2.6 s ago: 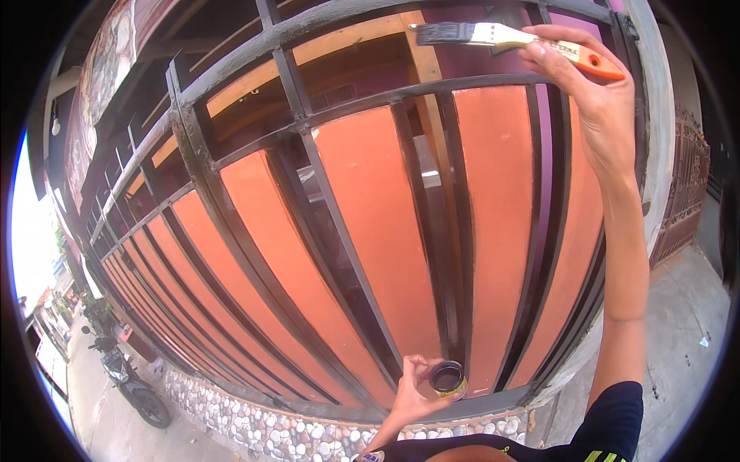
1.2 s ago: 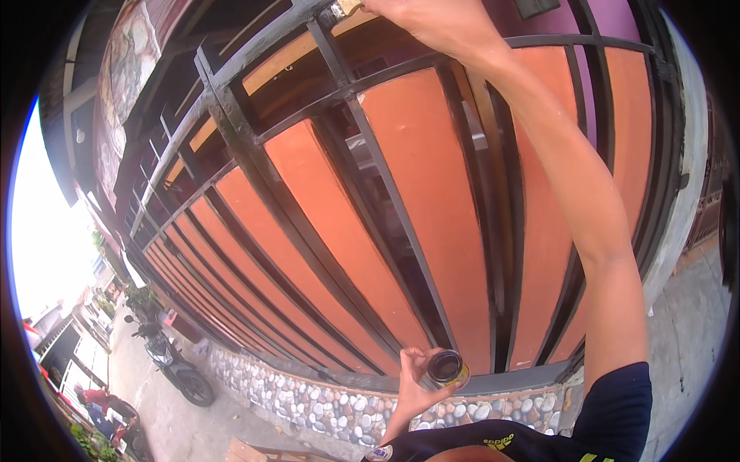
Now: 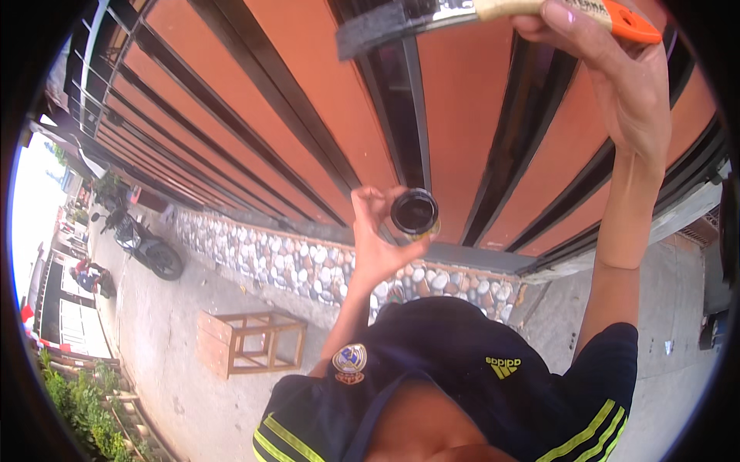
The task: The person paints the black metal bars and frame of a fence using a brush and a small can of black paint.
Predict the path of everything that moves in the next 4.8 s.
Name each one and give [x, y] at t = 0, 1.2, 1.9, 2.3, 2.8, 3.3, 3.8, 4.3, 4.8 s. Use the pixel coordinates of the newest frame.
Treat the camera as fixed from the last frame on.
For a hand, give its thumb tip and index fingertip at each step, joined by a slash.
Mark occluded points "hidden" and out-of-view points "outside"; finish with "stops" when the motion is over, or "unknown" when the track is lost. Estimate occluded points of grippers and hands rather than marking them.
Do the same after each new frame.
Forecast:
paintbrush with orange-tipped handle: [497, 9] [453, 207] [486, 153] outside hidden hidden hidden hidden hidden
small can of black paint: [415, 215] [420, 208] [424, 199] [416, 193] [412, 198] [410, 201] stops
left hand: [429, 235]/[382, 195] [434, 226]/[389, 186] [440, 214]/[395, 178] [431, 209]/[387, 173] [426, 215]/[381, 181] unknown
right hand: [560, 3]/outside [489, 218]/[477, 212] [496, 146]/[496, 137] unknown

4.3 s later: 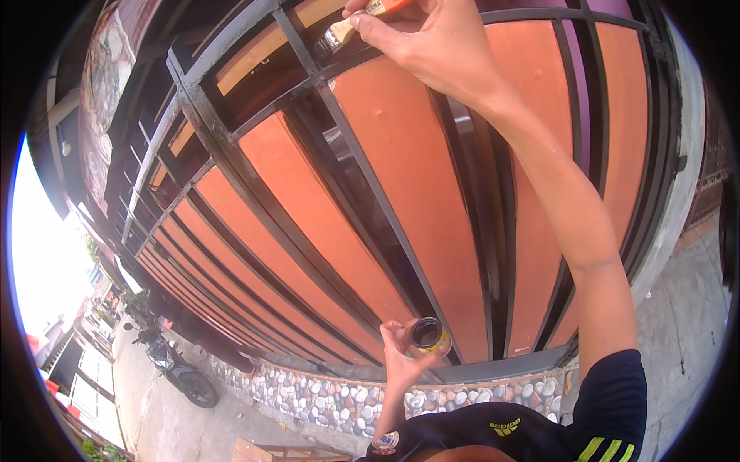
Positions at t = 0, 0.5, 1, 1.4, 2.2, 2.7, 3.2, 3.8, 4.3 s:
paintbrush with orange-tipped handle: [347, 28] [369, 12] [359, 14] [364, 3] outside outside outside outside outside
small can of black paint: [429, 336] [432, 335] [433, 332] [406, 317] [379, 315] [378, 314] [374, 297] [363, 292] [369, 283]
left hand: [443, 345]/[403, 327] [447, 343]/[405, 327] [448, 340]/[407, 324] [419, 329]/[379, 301] [392, 332]/[353, 292] [388, 331]/[352, 292] [384, 323]/[351, 271] [370, 317]/[353, 261] [372, 314]/[355, 251]
right hand: [357, 14]/[365, 9] [374, 8]/[376, 2] [367, 5]/outside outside outside outside outside outside outside

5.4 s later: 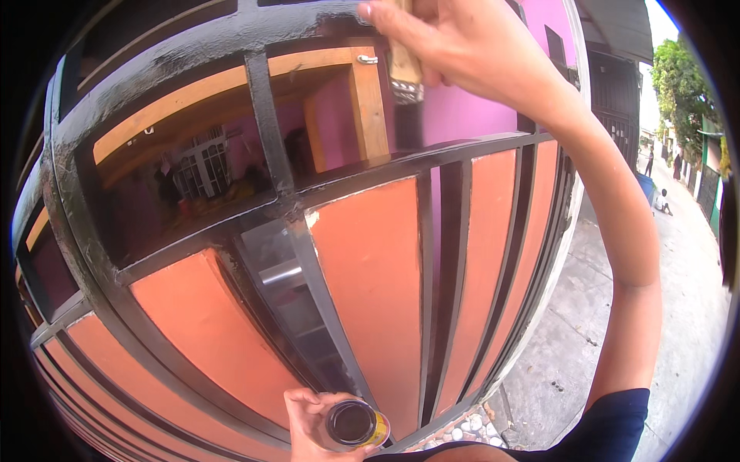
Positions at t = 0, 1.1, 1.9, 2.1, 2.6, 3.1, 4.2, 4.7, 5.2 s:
paintbrush with orange-tipped handle: [405, 64] [502, 91] [497, 89] [502, 83] [514, 85] [514, 79] [526, 74] [531, 75] [541, 102]
left hand: [373, 449]/[321, 397] [365, 446]/[301, 394] [371, 443]/[303, 393] [371, 445]/[302, 394] [373, 444]/[308, 391] [375, 442]/[308, 388] [373, 441]/[310, 391] [351, 435]/[303, 396] [375, 426]/[305, 391]
right hand: [379, 5]/[398, 3] [491, 101]/[497, 82] [488, 100]/[492, 82] [488, 98]/[492, 81] [499, 91]/[502, 74] [503, 83]/[509, 65] [504, 56]/[504, 37] [534, 25]/[530, 40] [539, 62]/[545, 69]

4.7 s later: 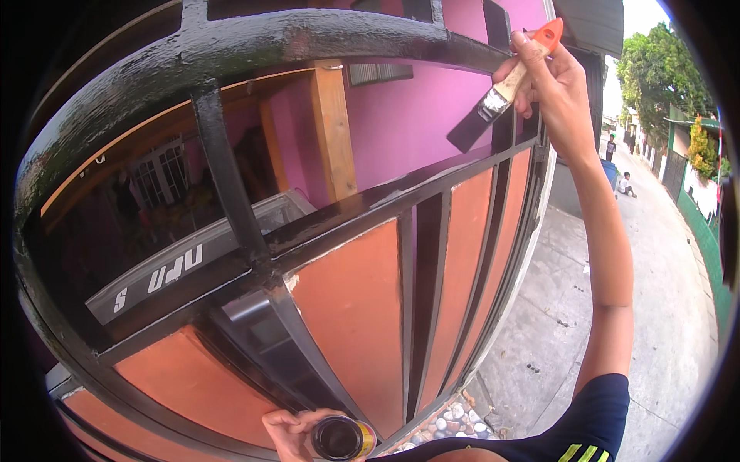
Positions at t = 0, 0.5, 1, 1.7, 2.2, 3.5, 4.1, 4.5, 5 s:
paintbrush with orange-tipped handle: [506, 90] [512, 114] [499, 123] [516, 103] [453, 123] [470, 132] [529, 137] [514, 140] [526, 128]
small can of black paint: [342, 439] [343, 436] [344, 433] [346, 434] [344, 433] [341, 436] [369, 446] [352, 436] [348, 438]
left hand: [343, 452]/[290, 420] [365, 443]/[293, 419] [339, 437]/[269, 421] [374, 436]/[305, 421] [374, 442]/[301, 421] [367, 443]/[299, 425] [394, 451]/[326, 437] [376, 443]/[307, 425] [376, 448]/[304, 426]
right hand: [517, 38]/[508, 51] [513, 72]/[518, 78] [511, 58]/[504, 62] [501, 55]/[507, 63] [461, 59]/[458, 83] [478, 56]/[485, 92] [527, 90]/[541, 114] [529, 74]/[532, 104] [542, 71]/[544, 98]

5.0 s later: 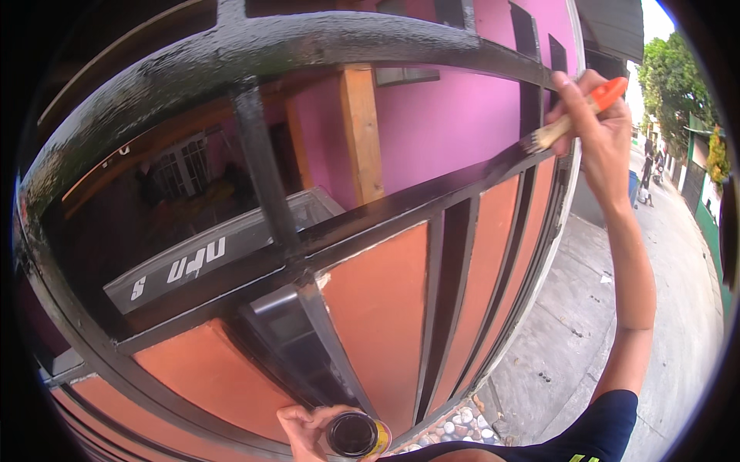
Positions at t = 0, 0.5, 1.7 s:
paintbrush with orange-tipped handle: [549, 135] [570, 121] [528, 143]
right hand: [565, 79]/[567, 105] [587, 81]/[574, 93] [542, 93]/[542, 118]

